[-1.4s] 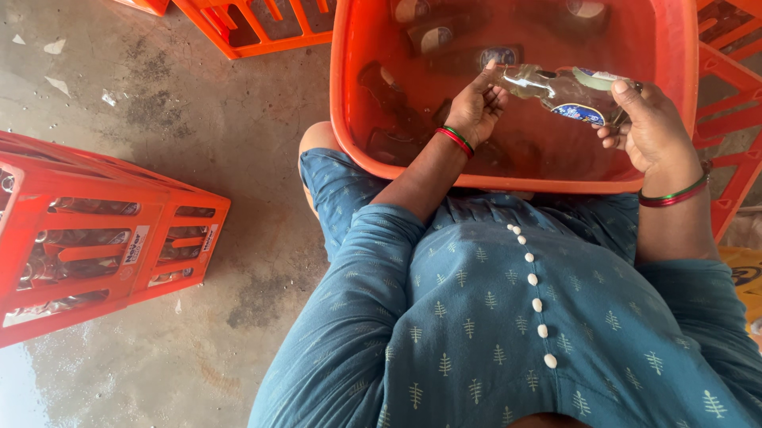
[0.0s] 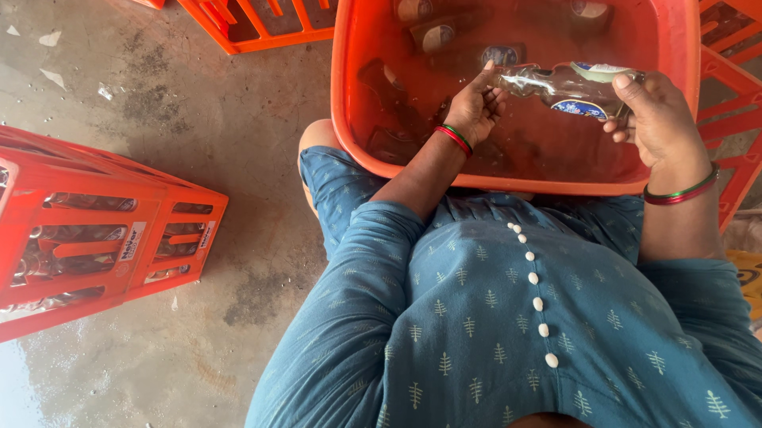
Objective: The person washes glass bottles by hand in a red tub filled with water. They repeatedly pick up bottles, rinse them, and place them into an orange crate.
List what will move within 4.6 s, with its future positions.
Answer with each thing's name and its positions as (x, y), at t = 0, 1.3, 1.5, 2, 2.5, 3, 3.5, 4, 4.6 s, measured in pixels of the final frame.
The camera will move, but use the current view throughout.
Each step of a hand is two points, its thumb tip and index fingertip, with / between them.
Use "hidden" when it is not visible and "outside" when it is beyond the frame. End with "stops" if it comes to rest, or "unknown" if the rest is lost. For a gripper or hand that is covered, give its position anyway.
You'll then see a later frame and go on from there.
clear glass bottle with blue and white label: (564, 89) (530, 115) (528, 116) (529, 115) (555, 89) (556, 74) (564, 68) (583, 62) (597, 63)
left hand: (491, 63)/(493, 84) (487, 100)/(484, 96) (487, 99)/(485, 93) (484, 92)/(484, 93) (483, 76)/(491, 87) (484, 71)/(486, 84) (483, 68)/(489, 80) (494, 43)/(503, 47) (528, 21)/(539, 1)
right hand: (623, 74)/(614, 83) (573, 110)/(557, 112) (571, 116)/(557, 113) (572, 115)/(561, 111) (606, 71)/(604, 79) (612, 47)/(623, 51) (603, 58)/(625, 35) (644, 69)/(659, 46) (657, 81)/(657, 63)

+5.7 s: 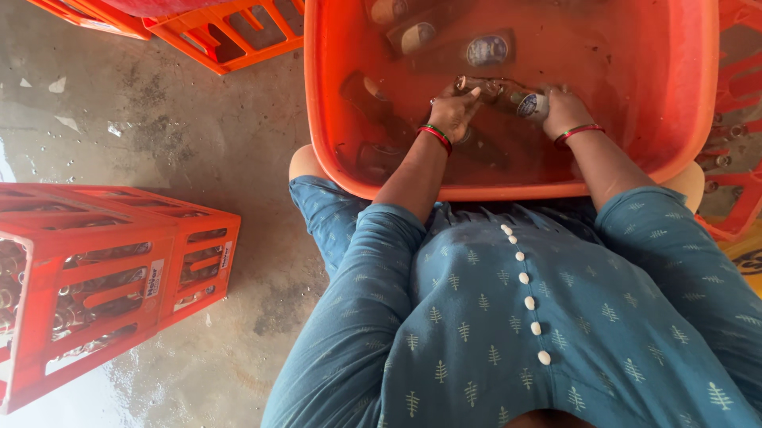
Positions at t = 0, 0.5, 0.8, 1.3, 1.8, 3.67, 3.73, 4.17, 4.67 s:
clear glass bottle with blue and white label: (508, 97) (507, 99) (504, 94) (517, 77) (528, 62) (733, 61) (709, 71) hidden hidden
left hand: (477, 91)/(473, 82) (468, 88)/(463, 80) (452, 62)/(451, 73) (448, 55)/(457, 67) (450, 53)/(461, 67) (706, 30)/outside (637, 32)/outside (450, 44)/(444, 26) (399, 86)/(403, 69)
right hand: (539, 119)/(543, 92) (539, 118)/(545, 86) (538, 109)/(533, 88) (567, 48)/(559, 64) (575, 25)/(573, 48) (761, 65)/outside (733, 72)/(753, 74) (647, 67)/(665, 66) (679, 84)/(692, 76)

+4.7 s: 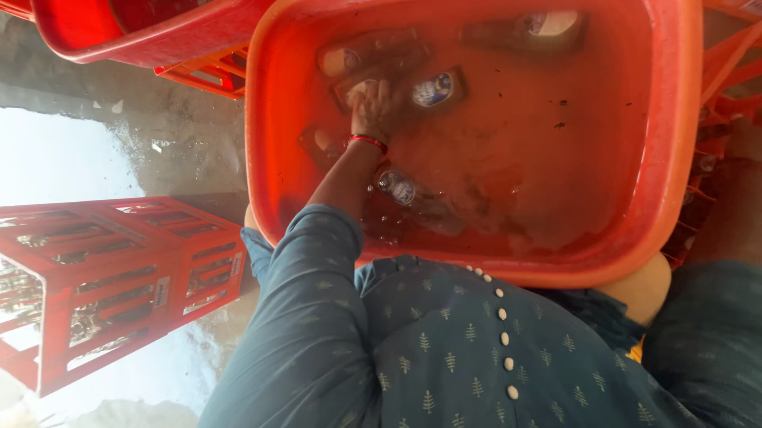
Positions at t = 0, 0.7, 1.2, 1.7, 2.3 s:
clear glass bottle with blue and white label: (419, 96) (467, 76) (497, 97) (478, 103) (511, 104)
left hand: (392, 108)/(396, 91) (466, 30)/outside (457, 62)/(459, 33) (436, 91)/(436, 82) (466, 93)/(467, 80)
right hand: (732, 105)/(753, 96) (538, 69)/(527, 62) (583, 73)/(551, 76) (572, 81)/(542, 100) (606, 76)/(571, 97)

